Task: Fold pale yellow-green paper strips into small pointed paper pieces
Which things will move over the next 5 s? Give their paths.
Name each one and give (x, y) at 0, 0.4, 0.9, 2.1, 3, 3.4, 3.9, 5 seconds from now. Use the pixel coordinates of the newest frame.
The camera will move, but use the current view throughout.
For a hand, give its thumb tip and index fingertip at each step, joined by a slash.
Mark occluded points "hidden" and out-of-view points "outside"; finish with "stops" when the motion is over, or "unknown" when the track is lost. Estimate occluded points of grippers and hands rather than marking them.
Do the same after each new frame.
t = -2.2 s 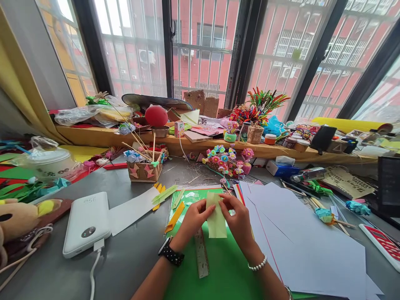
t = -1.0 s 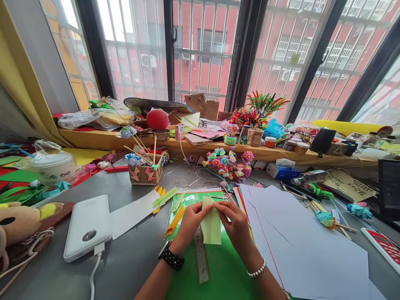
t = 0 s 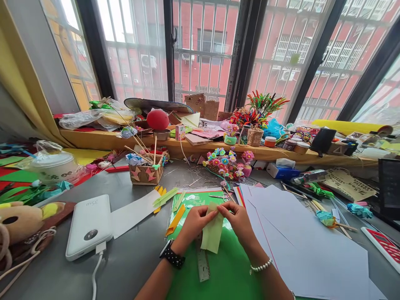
pale yellow-green paper strip: (212, 229) (213, 231) (211, 231) (211, 202) (211, 193) (214, 194) (217, 194) (212, 195)
left hand: (219, 211)/(218, 219) (220, 213)/(218, 221) (220, 213)/(216, 221) (214, 208)/(214, 211) (210, 203)/(211, 204) (214, 207)/(213, 209) (217, 212)/(214, 203) (217, 213)/(215, 205)
right hand: (219, 207)/(218, 210) (222, 203)/(221, 212) (219, 206)/(222, 217) (227, 200)/(227, 208) (225, 205)/(219, 196) (217, 213)/(214, 210) (220, 207)/(218, 211) (218, 207)/(216, 212)

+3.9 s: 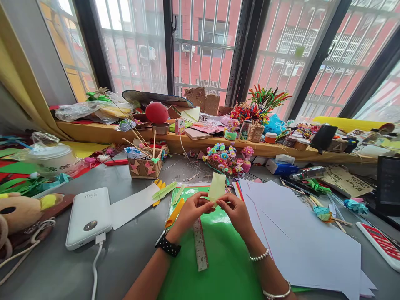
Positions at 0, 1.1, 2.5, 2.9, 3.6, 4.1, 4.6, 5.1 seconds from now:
pale yellow-green paper strip: (216, 188) (211, 189) (207, 190) (206, 190) (207, 190) (207, 191) (208, 192) (219, 205)
left hand: (216, 205)/(213, 197) (216, 206)/(213, 199) (212, 203)/(209, 195) (211, 202)/(207, 193) (213, 202)/(207, 192) (213, 202)/(206, 193) (214, 204)/(207, 194) (220, 218)/(219, 204)
right hand: (218, 201)/(217, 204) (216, 201)/(215, 206) (211, 207)/(212, 213) (210, 208)/(212, 213) (213, 206)/(214, 210) (217, 201)/(217, 208) (221, 199)/(219, 204) (224, 196)/(222, 194)

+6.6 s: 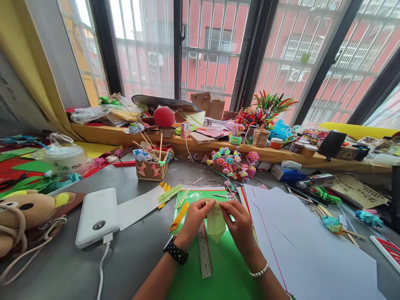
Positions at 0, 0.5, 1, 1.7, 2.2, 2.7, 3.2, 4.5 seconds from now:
pale yellow-green paper strip: (216, 223) (214, 223) (214, 223) (215, 228) (216, 228) (215, 229) (215, 231) (218, 224)
left hand: (216, 202)/(220, 206) (214, 201)/(218, 205) (216, 202)/(219, 204) (217, 201)/(220, 204) (218, 203)/(218, 208) (217, 203)/(215, 211) (218, 204)/(216, 211) (225, 213)/(223, 216)
right hand: (224, 209)/(218, 204) (221, 213)/(213, 205) (218, 208)/(218, 212) (219, 209)/(218, 215) (219, 209)/(220, 216) (219, 210)/(219, 216) (220, 210)/(218, 216) (225, 205)/(226, 212)

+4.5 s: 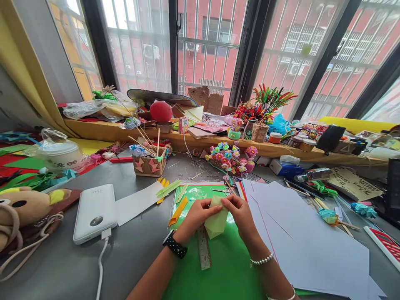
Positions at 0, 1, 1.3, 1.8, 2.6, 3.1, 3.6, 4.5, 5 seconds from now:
pale yellow-green paper strip: (216, 218) (215, 221) (214, 219) (214, 222) (213, 186) (214, 188) stops
left hand: (223, 207)/(222, 210) (224, 210)/(223, 212) (222, 206)/(222, 208) (224, 210)/(223, 212) (213, 195)/(216, 196) (213, 196)/(215, 198) (216, 200)/(217, 204) (219, 206)/(217, 198) (219, 206)/(215, 196)
right hand: (223, 200)/(224, 207) (224, 197)/(225, 208) (221, 200)/(225, 210) (224, 199)/(224, 207) (220, 199)/(219, 204) (222, 205)/(216, 199) (219, 209)/(216, 207) (220, 203)/(219, 202) (222, 200)/(223, 197)

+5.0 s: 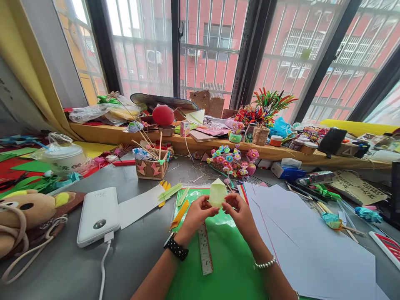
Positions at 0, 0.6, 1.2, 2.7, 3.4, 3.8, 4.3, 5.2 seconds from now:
pale yellow-green paper strip: (217, 193) (217, 194) (213, 195) (210, 199) (218, 205) (218, 206) (218, 209) (219, 210)
left hand: (221, 209)/(217, 200) (221, 210)/(216, 200) (219, 207)/(215, 197) (213, 199)/(212, 193) (213, 202)/(214, 198) (212, 202)/(214, 199) (215, 203)/(215, 201) (216, 203)/(217, 202)
right hand: (223, 203)/(225, 201) (222, 204)/(224, 212) (219, 208)/(219, 215) (222, 205)/(222, 207) (227, 204)/(222, 199) (228, 204)/(223, 201) (226, 205)/(221, 204) (224, 203)/(222, 206)

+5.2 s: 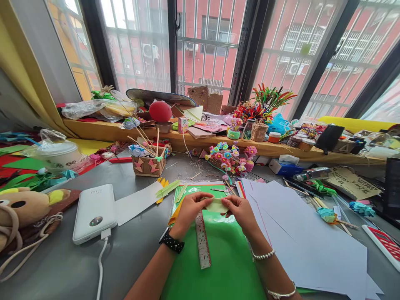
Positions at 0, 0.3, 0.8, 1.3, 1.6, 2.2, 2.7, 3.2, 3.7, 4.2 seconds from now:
pale yellow-green paper strip: (217, 206) (216, 206) (217, 205) (218, 203) (219, 209) (218, 207) (217, 204) (213, 196) (214, 199) (217, 199)
right hand: (222, 199)/(220, 202) (222, 199)/(220, 202) (223, 200)/(221, 202) (226, 198)/(223, 200) (220, 203)/(219, 205) (223, 200)/(223, 204) (224, 200)/(224, 204) (225, 196)/(224, 190) (222, 201)/(220, 204) (225, 199)/(220, 195)

